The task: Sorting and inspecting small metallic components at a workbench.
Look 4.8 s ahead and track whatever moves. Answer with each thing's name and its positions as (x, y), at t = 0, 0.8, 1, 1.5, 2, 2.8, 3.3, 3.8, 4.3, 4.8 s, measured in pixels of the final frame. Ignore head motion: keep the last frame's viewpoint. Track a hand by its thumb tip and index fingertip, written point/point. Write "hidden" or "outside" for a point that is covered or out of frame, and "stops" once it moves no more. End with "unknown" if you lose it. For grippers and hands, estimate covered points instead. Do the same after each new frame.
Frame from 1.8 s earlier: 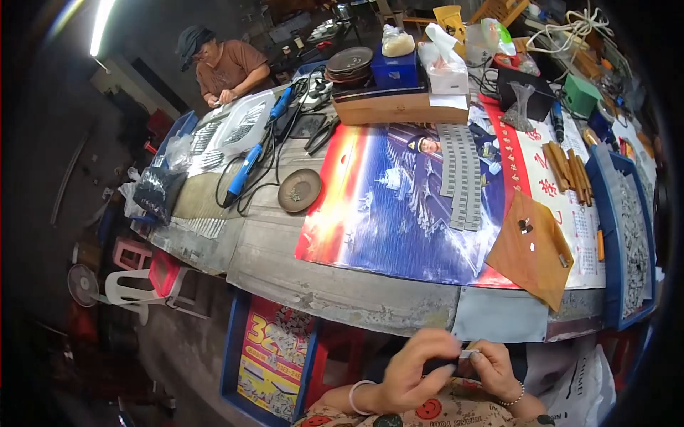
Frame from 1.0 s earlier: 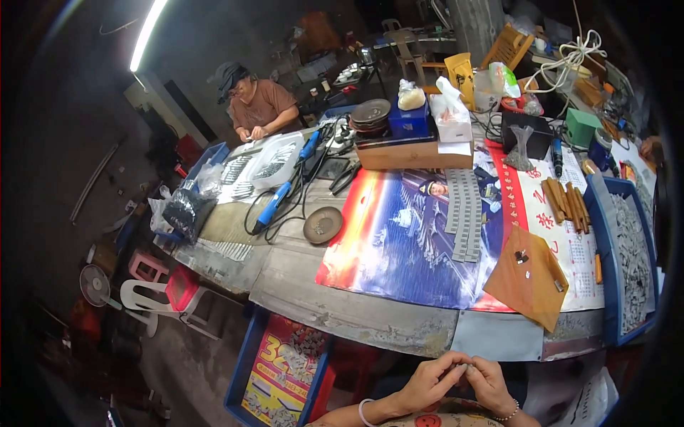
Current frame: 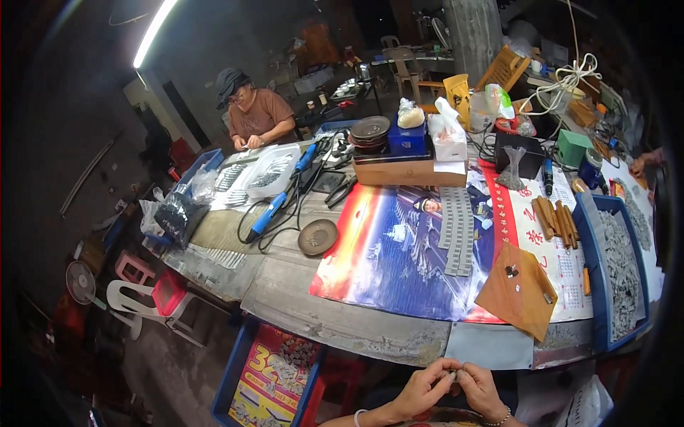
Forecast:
small grey rectangular component: (455, 374) (453, 373) (453, 373) (452, 373) (451, 368) (450, 369) (451, 368) (451, 367) (451, 371) (450, 387)
left hand: (452, 377)/(459, 365) (451, 377)/(458, 365) (452, 377)/(458, 365) (450, 377)/(456, 364) (450, 374)/(456, 362) (449, 373)/(455, 361) (450, 372)/(455, 361) (450, 372)/(456, 360) (449, 376)/(456, 363) outside

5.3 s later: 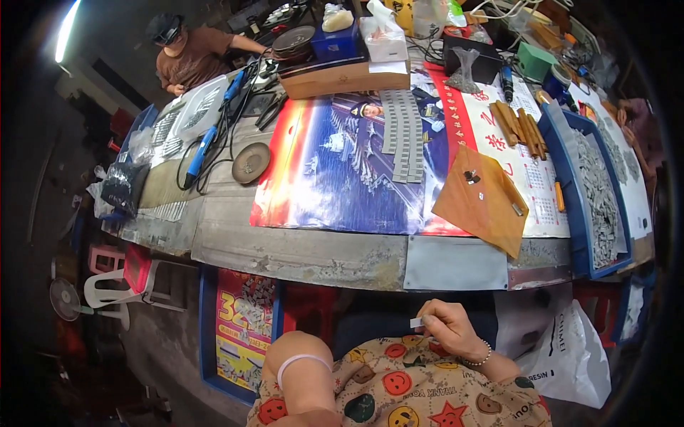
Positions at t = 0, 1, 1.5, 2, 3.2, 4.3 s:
small grey rectangular component: (416, 322) (408, 328) (405, 331) (405, 328) (419, 317) (425, 305)
right hand: (425, 318)/(423, 323) (417, 324)/(418, 329) (414, 329)/(415, 331) (416, 326)/(416, 327) (428, 315)/(428, 317) (433, 306)/(431, 309)

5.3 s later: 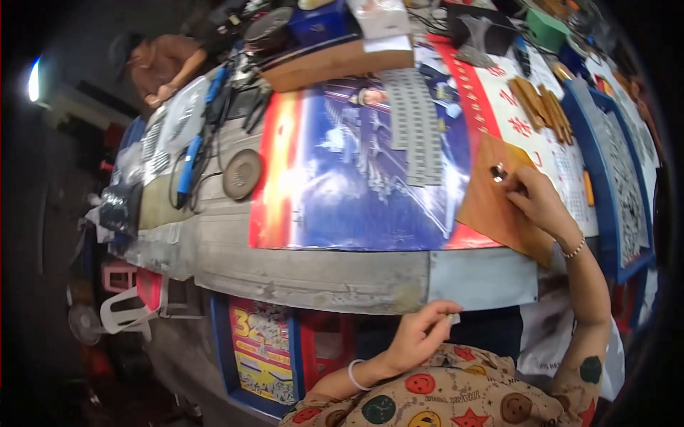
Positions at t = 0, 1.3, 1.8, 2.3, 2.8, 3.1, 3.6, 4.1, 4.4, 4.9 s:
small grey rectangular component: (454, 318) (462, 323) (458, 320) (455, 322) (451, 320) (453, 321) (461, 337) (456, 334) (461, 342) (452, 334)
tiny dark metal clip: hidden (482, 291) (465, 315) (459, 317) (454, 312) (457, 315) (462, 321) (467, 327) (472, 333) (461, 320)
left hand: (447, 321)/(455, 308) (460, 323)/(467, 315) (453, 321)/(459, 309) (453, 322)/(456, 316) (449, 319)/(452, 314) (451, 322)/(453, 317) (461, 332)/(462, 329) (454, 333)/(457, 330) (459, 340)/(463, 334) (447, 331)/(451, 324)
right hand: (513, 194)/(514, 188) (488, 296)/(489, 290) (473, 317)/(474, 313) (466, 320)/(468, 317) (460, 313)/(460, 309) (462, 317)/(462, 314) (471, 328)/(474, 326) (472, 321)/(475, 319) (477, 326)/(479, 325) (470, 318)/(467, 320)

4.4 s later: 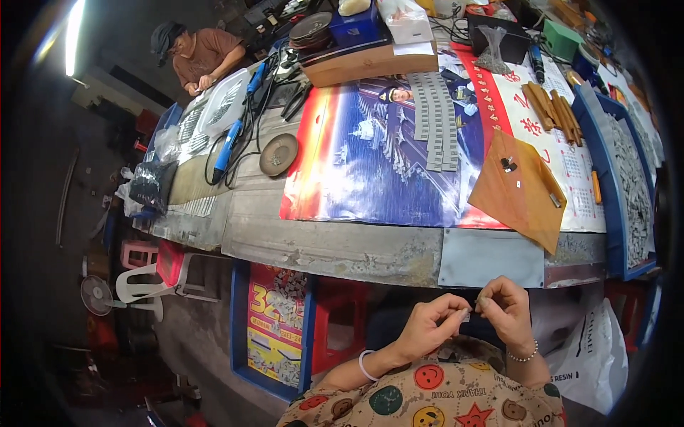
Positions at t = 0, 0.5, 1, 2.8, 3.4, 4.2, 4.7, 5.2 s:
small grey rectangular component: (466, 316) (458, 307) (460, 306) (456, 304) (454, 301) stops
tiny dark metal clip: (477, 307) (467, 293) (465, 296) (462, 301) hidden hidden hidden hidden
left hand: (464, 313)/(468, 309) (453, 303)/(458, 298) (456, 301)/(457, 299) (447, 300)/(451, 286) stops
right hand: (482, 300)/(484, 301) (475, 291)/(473, 294) (470, 295)/(470, 298) (467, 302)/(467, 305) (464, 303)/(468, 302) stops

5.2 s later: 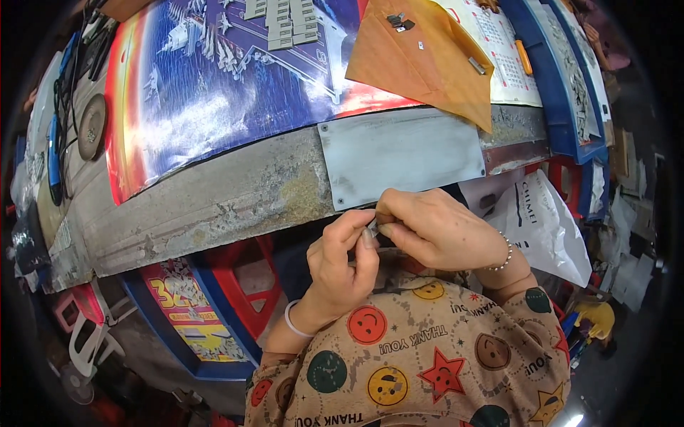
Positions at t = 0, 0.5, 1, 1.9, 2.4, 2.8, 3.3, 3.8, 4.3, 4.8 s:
small grey rectangular component: (372, 228) (390, 239) (353, 246) (315, 250) (313, 243) (323, 234) (345, 233) (346, 235) (359, 245) (352, 231)
tiny dark metal clip: hidden hidden (357, 190) hidden hidden (319, 223) (345, 219) (352, 217) (365, 237) (352, 215)
left hand: (364, 233)/(360, 212) (373, 249)/(373, 232) (337, 250)/(342, 233) (304, 252)/(305, 237) (303, 243)/(306, 231) (312, 233)/(315, 221) (334, 231)/(335, 223) (338, 224)/(340, 223) (353, 231)/(358, 235) (344, 225)/(345, 217)
right hand: (391, 230)/(393, 221) (384, 224)/(389, 216) (374, 197)/(372, 185) (336, 178)/(338, 168) (316, 192)/(313, 182) (325, 216)/(327, 203) (351, 219)/(354, 203) (372, 204)/(360, 204) (382, 239)/(374, 228) (364, 213)/(359, 215)

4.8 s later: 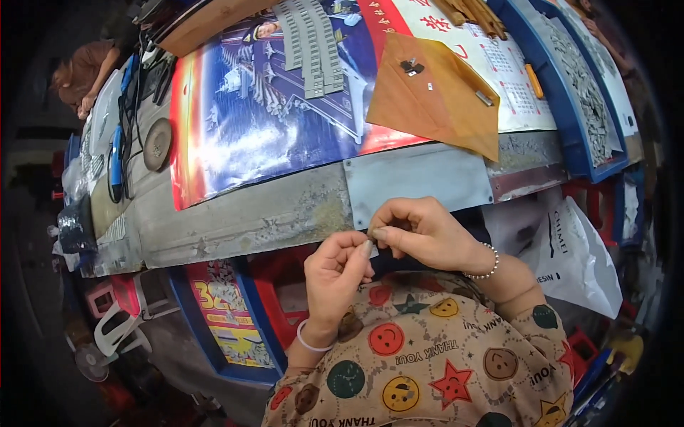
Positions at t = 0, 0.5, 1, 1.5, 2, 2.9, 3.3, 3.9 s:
small grey rectangular component: (372, 250) (366, 253) (370, 254) (375, 252) (362, 239) (364, 235) (366, 239) (370, 241)
tiny dark metal clip: (371, 236) (368, 235) (371, 242) (380, 240) (385, 237) hidden hidden hidden
right hand: (379, 234)/(377, 237) (383, 224)/(377, 231) (376, 239)/(380, 242) (385, 239)/(388, 237) (389, 235)/(395, 233) (378, 233)/(385, 229) (376, 240)/(381, 234) (373, 237)/(374, 231)

